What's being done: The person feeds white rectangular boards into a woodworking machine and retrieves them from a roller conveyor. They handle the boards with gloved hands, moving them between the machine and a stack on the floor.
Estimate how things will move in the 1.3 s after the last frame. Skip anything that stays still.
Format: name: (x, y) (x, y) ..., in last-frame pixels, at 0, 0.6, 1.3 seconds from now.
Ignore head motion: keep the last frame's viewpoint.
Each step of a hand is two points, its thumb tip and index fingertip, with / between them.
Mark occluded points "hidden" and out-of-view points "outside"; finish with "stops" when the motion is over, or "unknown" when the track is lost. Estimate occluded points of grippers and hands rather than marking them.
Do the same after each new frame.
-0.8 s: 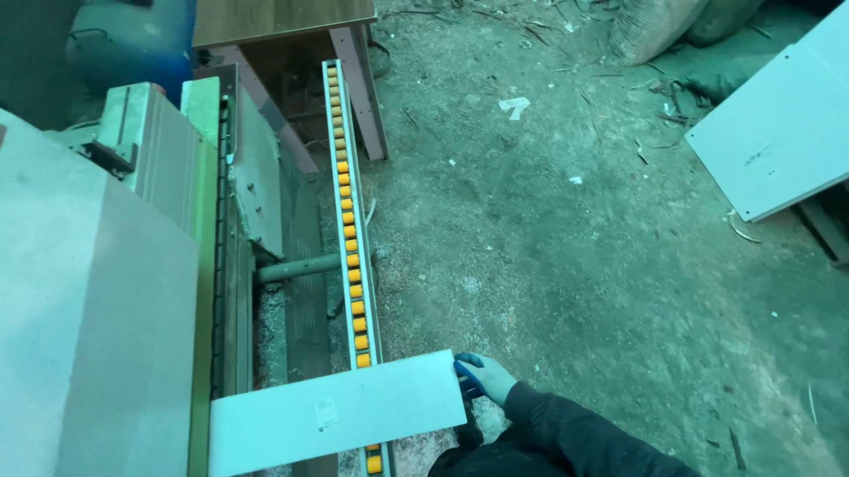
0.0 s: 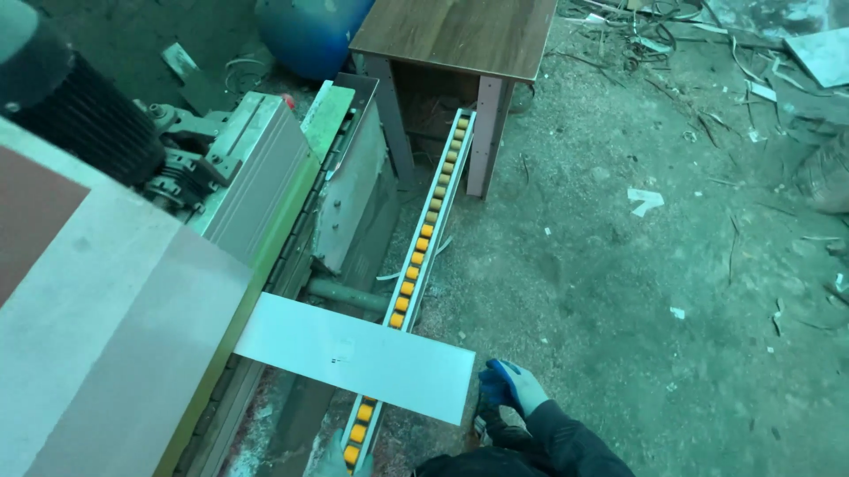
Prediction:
white rectangular board: (356, 358) (356, 358) (425, 220)
left hand: (372, 438)/(336, 418) (404, 334)/(373, 334) (413, 351)/(379, 355)
right hand: (494, 358)/(485, 363) (531, 256)/(519, 263) (460, 195)/(472, 204)

